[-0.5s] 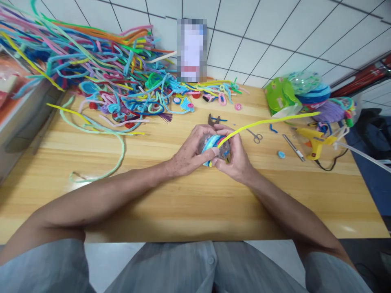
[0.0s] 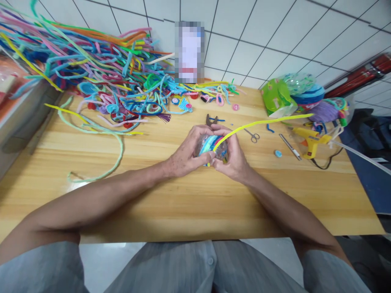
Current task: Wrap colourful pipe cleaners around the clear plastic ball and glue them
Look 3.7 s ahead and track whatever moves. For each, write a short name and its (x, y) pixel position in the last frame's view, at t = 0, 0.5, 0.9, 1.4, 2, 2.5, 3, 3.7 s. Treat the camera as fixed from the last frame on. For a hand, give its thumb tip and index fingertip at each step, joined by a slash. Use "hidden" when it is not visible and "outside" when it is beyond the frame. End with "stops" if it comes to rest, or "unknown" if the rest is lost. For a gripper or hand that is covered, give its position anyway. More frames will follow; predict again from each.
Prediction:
long yellow pipe cleaner: (259, 123) (268, 114) (255, 114) (249, 116) (250, 115) (256, 115) (252, 115) (256, 114)
yellow hot glue gun: (312, 139) (312, 139) (312, 139) (314, 135) (251, 155) (252, 152) stops
right hand: (206, 160)/(213, 136) (223, 144)/(224, 129) (302, 148)/(314, 150) (301, 134)/(305, 140) (249, 157)/(239, 153) (251, 160)/(240, 151) (250, 158)/(240, 150) (251, 158)/(241, 153)

